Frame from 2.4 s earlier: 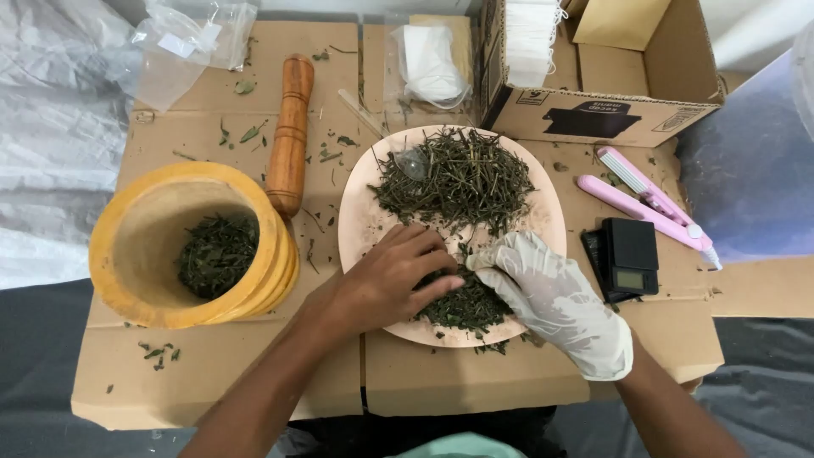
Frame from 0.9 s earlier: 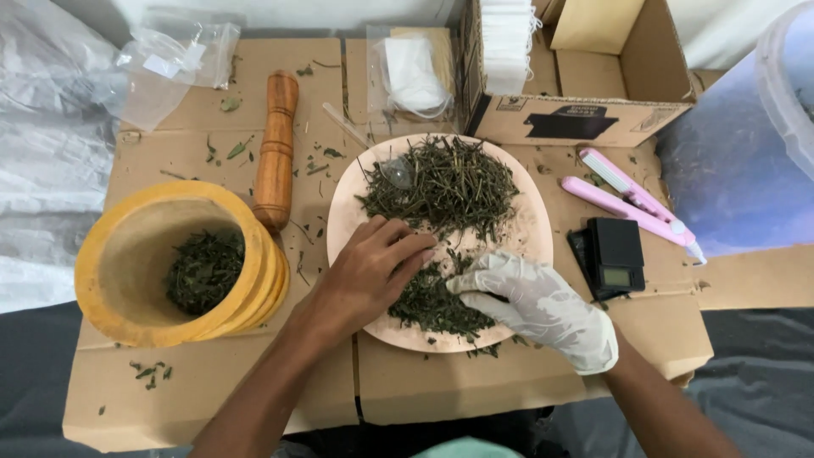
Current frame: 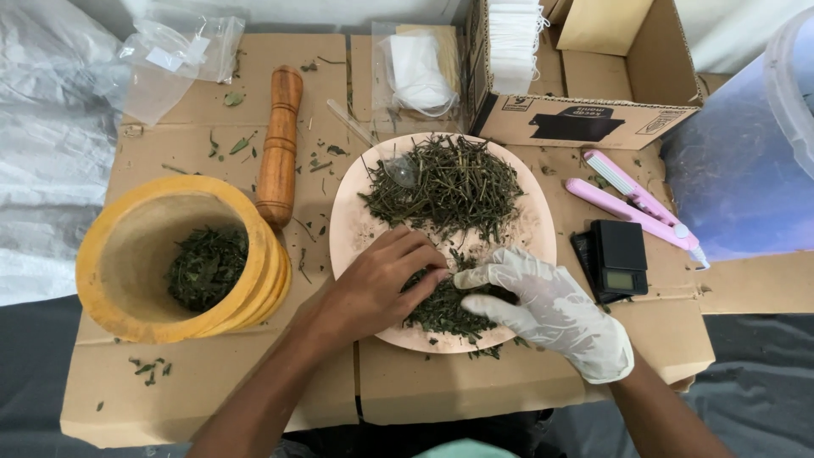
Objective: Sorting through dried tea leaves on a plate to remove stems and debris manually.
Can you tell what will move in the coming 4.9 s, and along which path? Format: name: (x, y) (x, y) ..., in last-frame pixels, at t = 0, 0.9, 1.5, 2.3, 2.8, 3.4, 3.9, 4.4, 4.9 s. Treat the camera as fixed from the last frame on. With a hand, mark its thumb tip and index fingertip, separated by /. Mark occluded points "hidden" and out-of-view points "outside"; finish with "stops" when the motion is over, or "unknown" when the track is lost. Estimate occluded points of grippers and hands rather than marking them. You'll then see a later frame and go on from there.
small pile of dried tea leaves: (448, 305) (457, 302) (458, 304) (466, 305) (460, 307) (464, 299) (457, 306) (456, 307) (462, 301)
left hand: (444, 275)/(442, 275) (441, 268)/(442, 263) (443, 274)/(445, 271) (457, 286)/(449, 287) (452, 278)/(448, 276) stops
right hand: (459, 301)/(462, 281) (484, 277)/(482, 263) (484, 283)/(477, 276) (493, 275)/(487, 277) (460, 281)/(461, 270) (477, 246)/(484, 238) (474, 309)/(475, 294) (468, 290)/(470, 286) (476, 288)/(478, 277)

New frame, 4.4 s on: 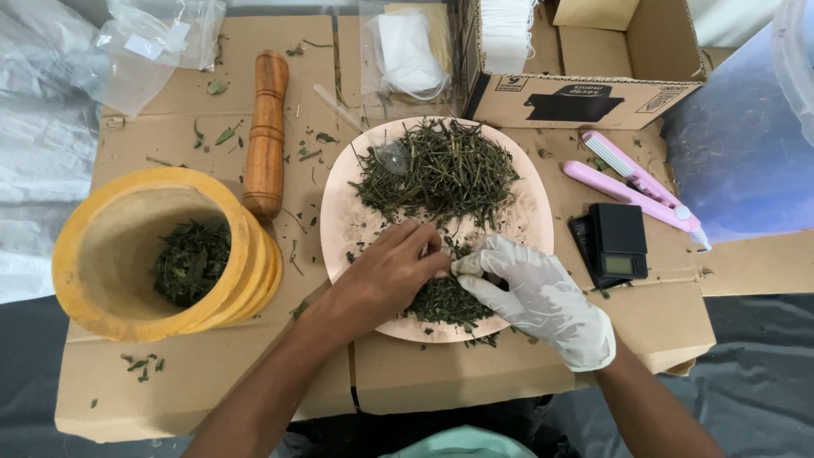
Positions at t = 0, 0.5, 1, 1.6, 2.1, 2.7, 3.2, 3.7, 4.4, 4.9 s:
left hand: (438, 269)/(445, 273) (444, 268)/(443, 267) (440, 262)/(436, 260) (440, 261)/(440, 260) (450, 274)/(454, 268) (439, 260)/(439, 254) (428, 246)/(428, 243) (425, 249)/(423, 248) (420, 259)/(414, 264) (420, 258)/(415, 263)
right hand: (464, 278)/(466, 274) (471, 277)/(473, 265) (497, 197)/(503, 189) (476, 287)/(487, 277) (478, 279)/(495, 287) (479, 248)/(476, 233) (478, 289)/(473, 277) (491, 274)/(490, 273) (454, 272)/(446, 259) (448, 266)/(447, 256)

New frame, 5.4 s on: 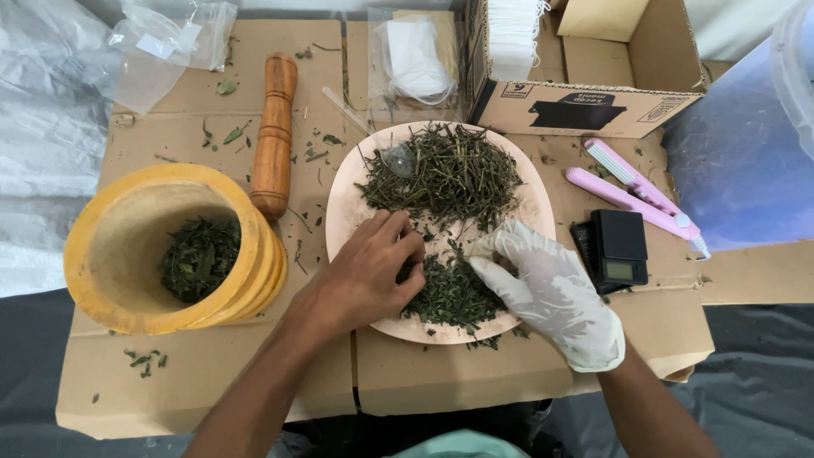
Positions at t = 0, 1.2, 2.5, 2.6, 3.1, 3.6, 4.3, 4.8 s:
left hand: (416, 264)/(411, 267) (421, 288)/(419, 292) (422, 276)/(418, 277) (420, 279)/(413, 280) (423, 273)/(417, 279) (421, 263)/(420, 265) (449, 276)/(444, 270) (451, 274)/(454, 270)
right hand: (476, 264)/(477, 261) (461, 290)/(453, 275) (496, 178)/(503, 185) (499, 170)/(508, 163) (479, 255)/(478, 246) (482, 254)/(488, 254) (454, 265)/(454, 280) (463, 275)/(463, 279)

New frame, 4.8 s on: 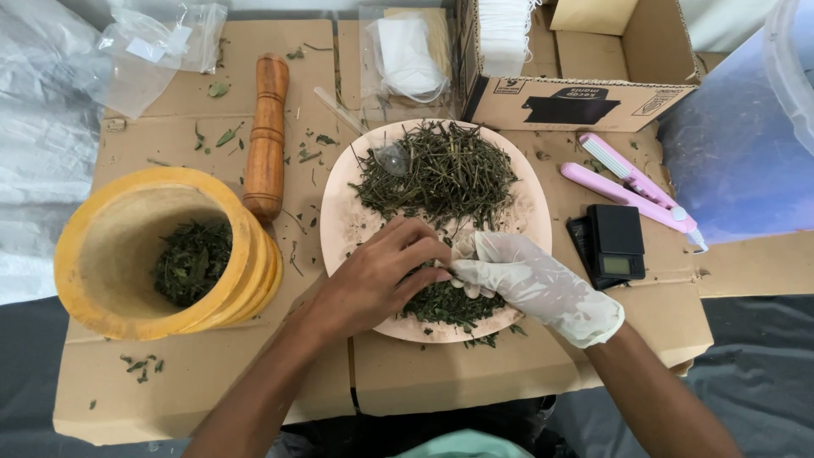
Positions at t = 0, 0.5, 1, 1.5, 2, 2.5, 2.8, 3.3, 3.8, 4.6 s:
left hand: (445, 273)/(448, 268) (442, 271)/(444, 268) (442, 276)/(448, 267) (428, 258)/(434, 252) (431, 262)/(434, 260) (438, 269)/(437, 264) (433, 264)/(431, 263) (432, 312)/(433, 294) (423, 309)/(425, 305) (441, 298)/(446, 291)
right hand: (458, 273)/(458, 277) (454, 265)/(449, 262) (448, 272)/(447, 257) (485, 198)/(485, 184) (490, 204)/(484, 192) (496, 271)/(503, 264) (481, 273)/(487, 268) (476, 303)/(473, 290) (466, 302)/(459, 300) (464, 291)/(479, 298)

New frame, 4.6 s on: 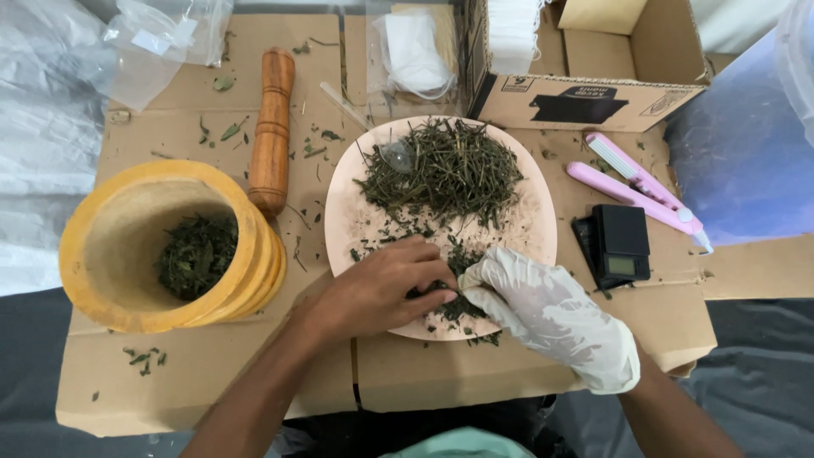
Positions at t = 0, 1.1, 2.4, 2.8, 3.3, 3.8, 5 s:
left hand: (446, 296)/(451, 289) (437, 261)/(442, 250) (439, 265)/(438, 261) (438, 264)/(438, 260) (439, 265)/(439, 261) (435, 264)/(439, 259) (446, 267)/(446, 265)
right hand: (469, 290)/(484, 296) (486, 295)/(483, 271) (475, 283)/(469, 273) (506, 269)/(517, 252) (511, 270)/(515, 255) (480, 288)/(479, 277) (473, 287)/(475, 275)

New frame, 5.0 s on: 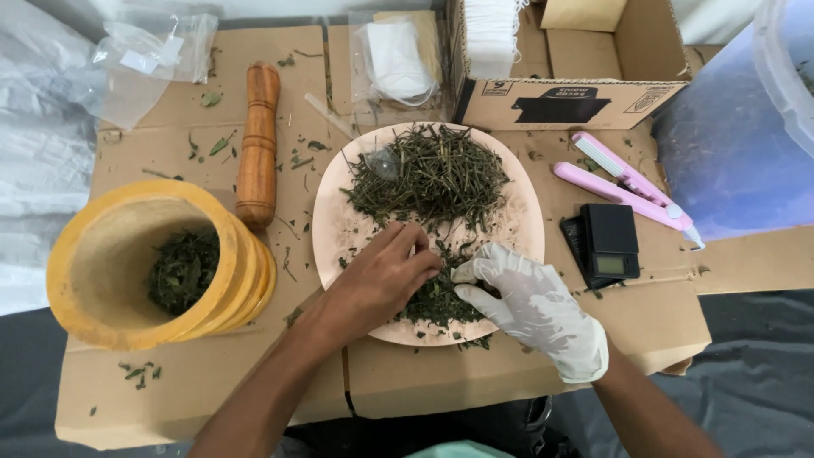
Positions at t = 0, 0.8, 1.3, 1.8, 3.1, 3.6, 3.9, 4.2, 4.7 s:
left hand: (434, 272)/(434, 270) (426, 265)/(424, 266) (424, 264)/(422, 267) (423, 271)/(422, 268) (420, 278)/(421, 275) (409, 272)/(416, 273) (410, 275)/(418, 275) (413, 279)/(413, 276) (423, 288)/(424, 281)
right hand: (461, 291)/(464, 279) (461, 271)/(460, 261) (462, 270)/(460, 262) (485, 206)/(489, 206) (479, 309)/(474, 296) (450, 292)/(450, 284) (457, 285)/(452, 282) (453, 295)/(459, 288) (465, 279)/(458, 270)

